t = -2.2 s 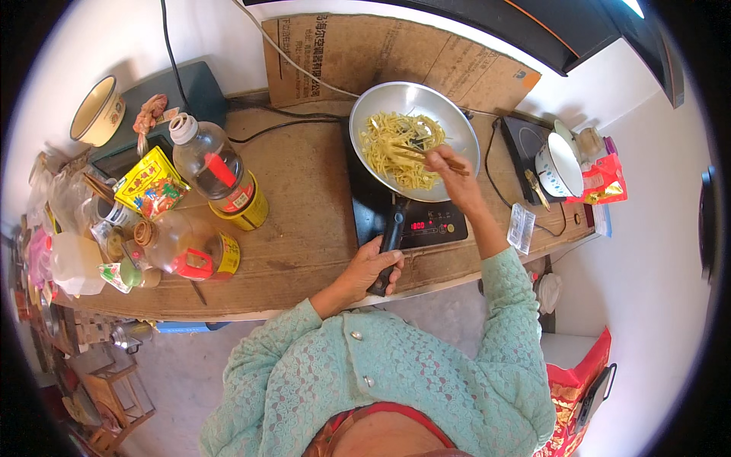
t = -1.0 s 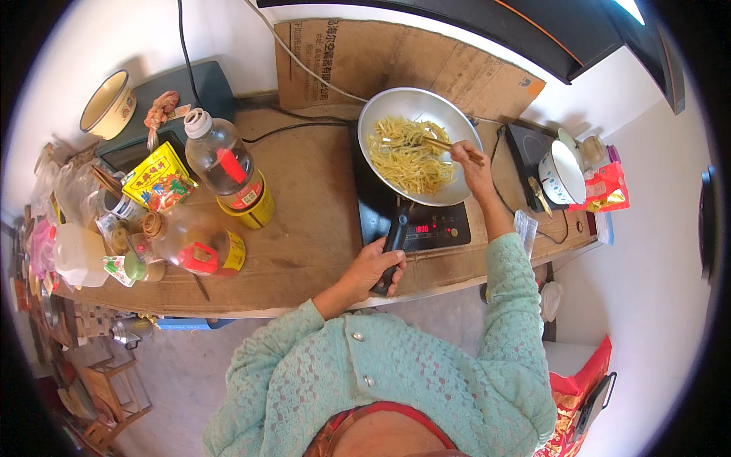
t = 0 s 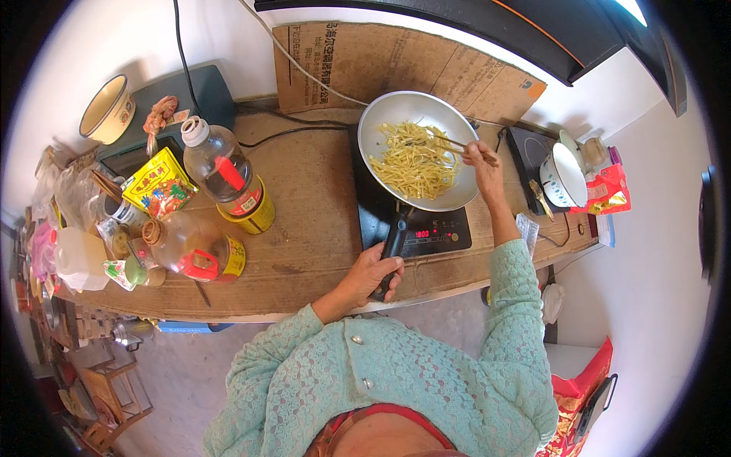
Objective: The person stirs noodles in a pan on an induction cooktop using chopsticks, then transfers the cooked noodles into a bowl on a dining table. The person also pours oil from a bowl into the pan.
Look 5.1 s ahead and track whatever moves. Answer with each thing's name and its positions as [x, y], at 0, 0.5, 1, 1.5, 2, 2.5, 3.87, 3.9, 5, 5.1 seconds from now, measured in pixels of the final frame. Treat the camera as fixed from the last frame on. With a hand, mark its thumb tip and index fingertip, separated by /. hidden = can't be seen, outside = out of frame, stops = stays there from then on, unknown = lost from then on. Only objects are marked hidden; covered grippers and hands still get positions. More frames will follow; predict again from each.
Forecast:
pair of wooden chopsticks: [463, 150] [439, 194] [466, 199] [483, 183] [423, 178] [479, 169] [431, 159] [426, 159] [439, 134] [422, 141]
left hand: [401, 259]/[397, 260] [398, 258]/[395, 259] [393, 259]/[390, 259] [392, 260]/[391, 257] [387, 256]/[386, 253] stops
right hand: [467, 147]/[463, 150] [444, 193]/[440, 198] [474, 199]/[470, 202] [490, 177]/[483, 182] [431, 177]/[426, 182] [488, 167]/[481, 170] [434, 158]/[427, 157] [430, 161]/[423, 159] [440, 132]/[437, 138] [427, 146]/[425, 152]

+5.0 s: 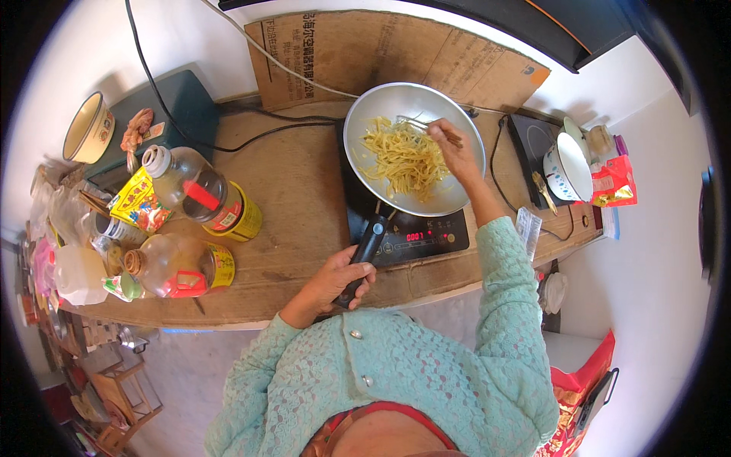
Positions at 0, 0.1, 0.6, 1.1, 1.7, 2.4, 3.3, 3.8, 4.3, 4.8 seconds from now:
pair of wooden chopsticks: [431, 129] [412, 138] [439, 185] [477, 170] [456, 175] [486, 157] [482, 176] [433, 172] [447, 184] [467, 181]
right hand: [431, 128]/[429, 134] [417, 144]/[415, 150] [444, 185]/[441, 187] [483, 166]/[476, 170] [462, 177]/[456, 177] [496, 153]/[486, 157] [492, 172]/[484, 175] [443, 168]/[433, 170] [458, 183]/[451, 188] [484, 174]/[475, 180]

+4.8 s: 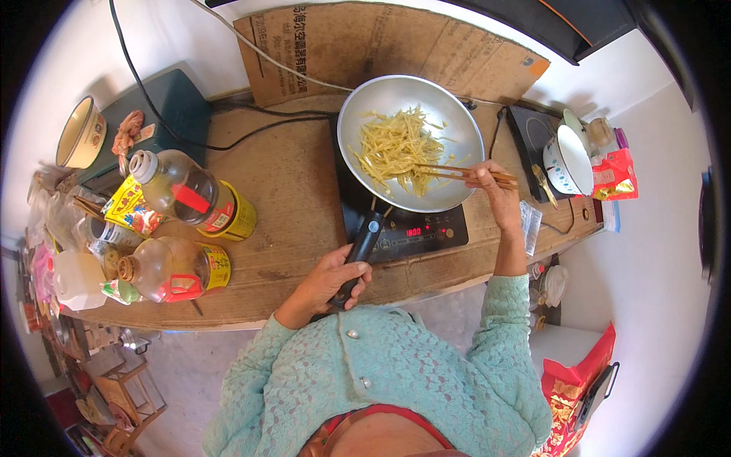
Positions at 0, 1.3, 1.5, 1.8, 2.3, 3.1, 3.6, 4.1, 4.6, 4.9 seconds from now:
pair of wooden chopsticks: [464, 175] [467, 159] [470, 160] [468, 169] [503, 293] [468, 189] [472, 168] [443, 155] [462, 139] [447, 134]
right hand: [481, 168]/[472, 174] [497, 156]/[486, 159] [510, 163]/[497, 167] [527, 172]/[508, 181] [583, 208]/[557, 233] [506, 186]/[489, 192] [485, 167]/[478, 172] [450, 144]/[442, 155] [475, 129]/[467, 138] [450, 131]/[447, 138]

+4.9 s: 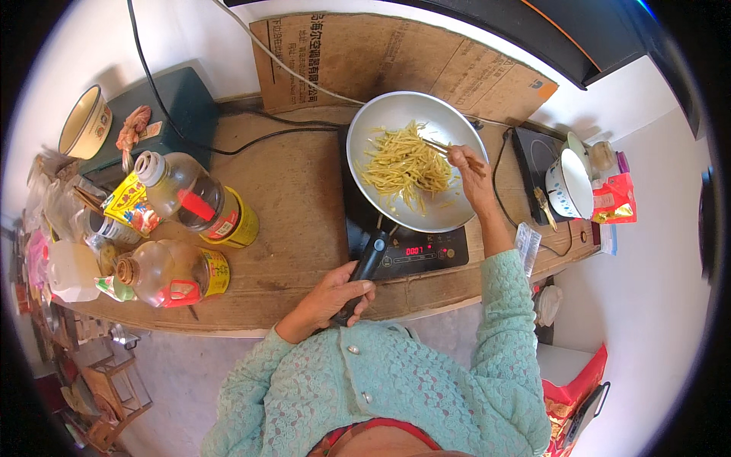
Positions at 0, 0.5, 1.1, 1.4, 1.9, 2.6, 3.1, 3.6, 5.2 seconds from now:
pair of wooden chopsticks: [452, 154] [422, 186] [431, 150] [439, 193] [486, 185] [460, 183] [463, 185] [454, 180] [463, 200]
right hand: [455, 152]/[451, 159] [433, 187]/[425, 188] [448, 142]/[438, 152] [451, 187]/[440, 195] [500, 175]/[488, 181] [479, 178]/[468, 184] [473, 187]/[467, 188] [464, 172]/[452, 179] [487, 195]/[475, 198]

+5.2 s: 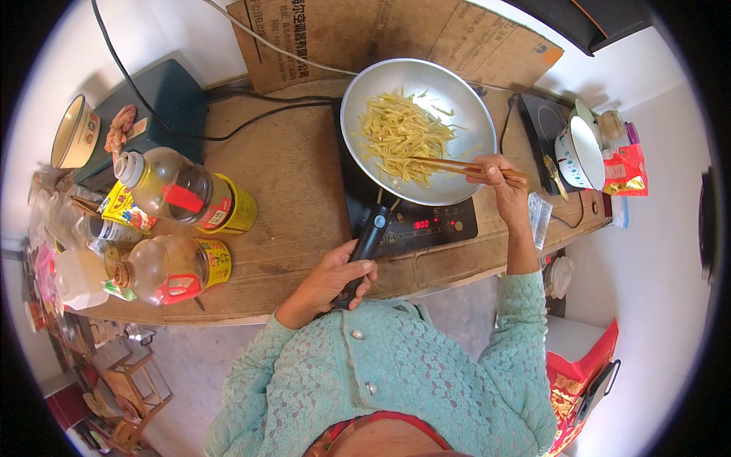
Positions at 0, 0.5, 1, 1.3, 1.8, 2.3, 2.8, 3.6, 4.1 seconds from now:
pair of wooden chopsticks: [466, 170] [477, 163] [467, 170] [461, 168] [480, 163] [495, 167] [511, 249] [550, 310] [516, 300]
yellow noodles: [404, 135] [403, 135] [404, 136] [403, 135] [406, 136] [407, 135] [412, 132] [422, 128] [411, 135]
right hand: [492, 165]/[479, 168] [517, 161]/[503, 169] [490, 167]/[478, 173] [484, 166]/[472, 171] [517, 162]/[504, 168] [549, 179]/[531, 184] [583, 214]/[561, 224] [589, 229]/[578, 244] [571, 230]/[556, 255]

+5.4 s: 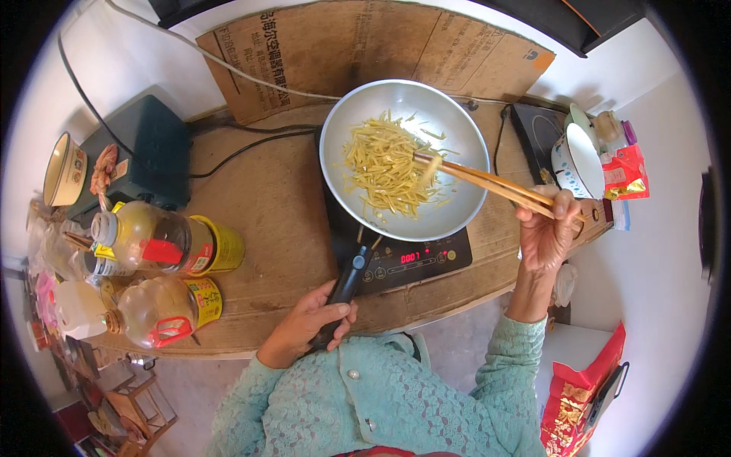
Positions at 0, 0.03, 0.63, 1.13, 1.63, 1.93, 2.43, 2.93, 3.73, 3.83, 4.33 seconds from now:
pair of wooden chopsticks: [498, 186] [496, 183] [472, 197] [479, 246] [494, 353] [519, 366] [473, 217] [449, 173] [392, 198] [416, 182] [447, 188]
right hand: [581, 211]/[559, 215] [575, 206]/[553, 210] [526, 209]/[508, 212] [560, 237]/[536, 246] [583, 259]/[557, 284] [584, 271]/[562, 297] [510, 220]/[494, 226] [451, 183]/[449, 177] [396, 217]/[397, 212] [413, 194]/[413, 190] [446, 190]/[440, 188]

